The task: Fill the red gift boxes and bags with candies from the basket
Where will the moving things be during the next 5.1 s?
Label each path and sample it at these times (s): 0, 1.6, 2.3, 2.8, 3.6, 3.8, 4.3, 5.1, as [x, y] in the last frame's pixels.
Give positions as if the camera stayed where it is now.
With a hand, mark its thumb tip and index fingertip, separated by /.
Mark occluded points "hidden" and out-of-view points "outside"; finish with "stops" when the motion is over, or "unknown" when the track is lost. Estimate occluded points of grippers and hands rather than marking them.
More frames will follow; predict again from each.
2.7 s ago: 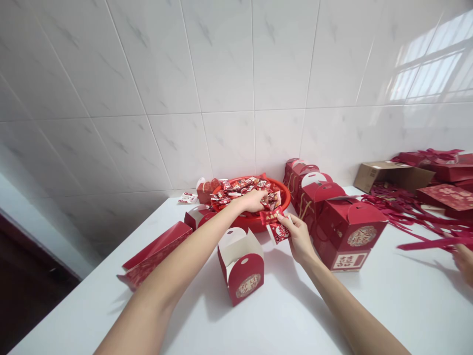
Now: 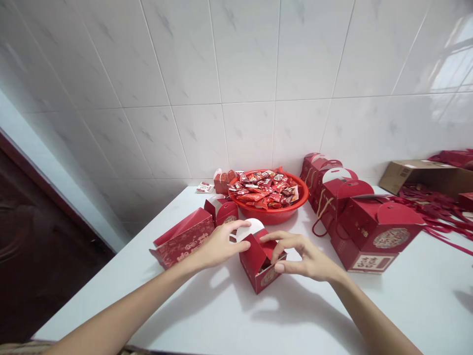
red floral paper gift bag: [184, 240] [184, 240] [184, 240] [186, 241] [222, 294] [241, 265] [269, 268] [267, 251]

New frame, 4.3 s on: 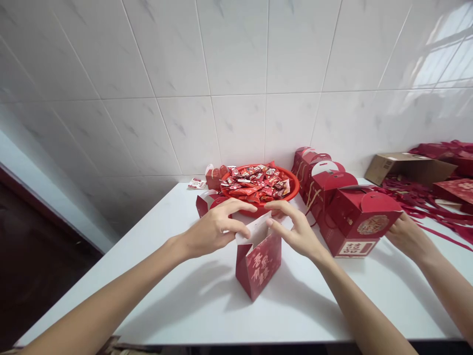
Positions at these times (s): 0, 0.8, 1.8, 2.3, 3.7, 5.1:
red floral paper gift bag: [259, 258] [257, 243] [255, 250] stops
bunch of red and orange candy packets: hidden hidden [285, 196] [302, 191] [304, 193] [298, 196]
left hand: [240, 226]/[248, 242] [244, 195]/[250, 193] [286, 176]/[283, 182] [256, 172]/[258, 170] [279, 175]/[283, 179] [281, 178]/[281, 178]
right hand: [267, 218]/[265, 210] [277, 208]/[275, 217] [292, 196]/[287, 190] [306, 192]/[305, 191] [303, 193]/[300, 190] [299, 196]/[296, 188]

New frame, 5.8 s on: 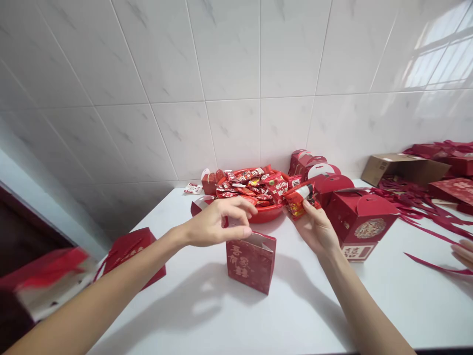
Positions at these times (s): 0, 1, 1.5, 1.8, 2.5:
red floral paper gift bag: [251, 260] [258, 251] stops
bunch of red and orange candy packets: [300, 199] [279, 213] [275, 212] [281, 210] [266, 226]
left hand: [253, 230]/[246, 237] [258, 239]/[270, 217] [258, 240]/[272, 215] [258, 241]/[270, 216] [259, 244]/[271, 214]
right hand: [304, 200]/[300, 191] [285, 217]/[280, 207] [277, 217]/[271, 207] [277, 214]/[273, 206] [271, 218]/[267, 212]

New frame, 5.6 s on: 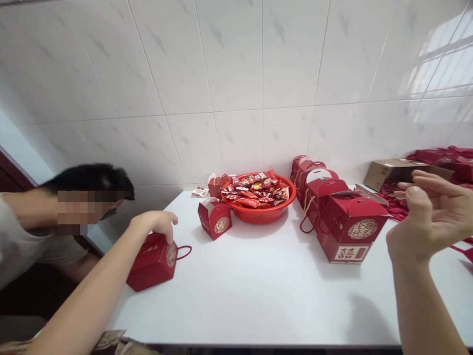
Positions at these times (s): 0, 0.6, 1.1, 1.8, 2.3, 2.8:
red gift box with rope handles: [153, 262] [164, 277] [246, 240] [256, 253] [253, 256] [258, 253]
left hand: [171, 243]/[179, 227] [188, 257]/[195, 234] [235, 252]/[256, 218] [234, 241]/[254, 238] [236, 246]/[256, 224] [252, 268]/[263, 229]
right hand: [405, 189]/[415, 181] [293, 215]/[289, 213] [258, 220]/[255, 215] [266, 238]/[254, 240] [257, 258]/[267, 243] [271, 274]/[263, 237]

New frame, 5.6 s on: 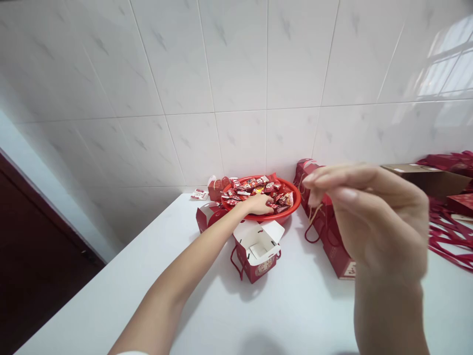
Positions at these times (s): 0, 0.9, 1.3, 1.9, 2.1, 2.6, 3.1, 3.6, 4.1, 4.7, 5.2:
bunch of red and gold snack packets: hidden [279, 184] [285, 179] [289, 184] [289, 183] [290, 183] [290, 184] [275, 191] [281, 182] [288, 175] [285, 176]
right hand: [335, 189]/[323, 186] [277, 182]/[282, 187] [284, 175]/[290, 181] [288, 175]/[291, 182] [287, 174]/[291, 182] [287, 175]/[290, 182] [285, 178]/[287, 182] [272, 184]/[274, 187] [282, 181]/[287, 181] [289, 175]/[294, 175] [286, 174]/[291, 176]

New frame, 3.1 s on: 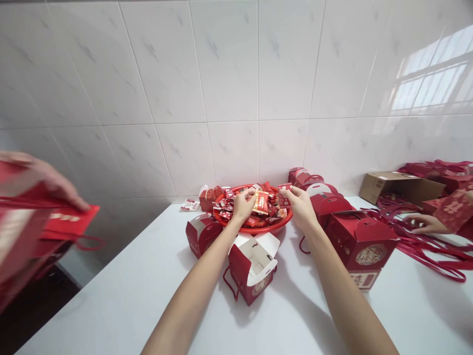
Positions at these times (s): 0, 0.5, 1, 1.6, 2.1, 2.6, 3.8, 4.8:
bunch of red and gold snack packets: [284, 195] [269, 202] [275, 193] [282, 186] [279, 188] [277, 190] [251, 254] [249, 273]
left hand: [253, 197]/[256, 191] [264, 199]/[268, 191] [260, 226]/[262, 216] [262, 218]/[274, 207] [271, 218]/[272, 213] [260, 192]/[250, 204] [227, 271]/[237, 247] [232, 280]/[244, 239]
right hand: [279, 190]/[280, 193] [266, 195]/[268, 198] [276, 193]/[281, 192] [282, 186]/[288, 186] [279, 186]/[285, 187] [276, 188]/[281, 188] [249, 244]/[253, 240] [268, 255]/[271, 241]

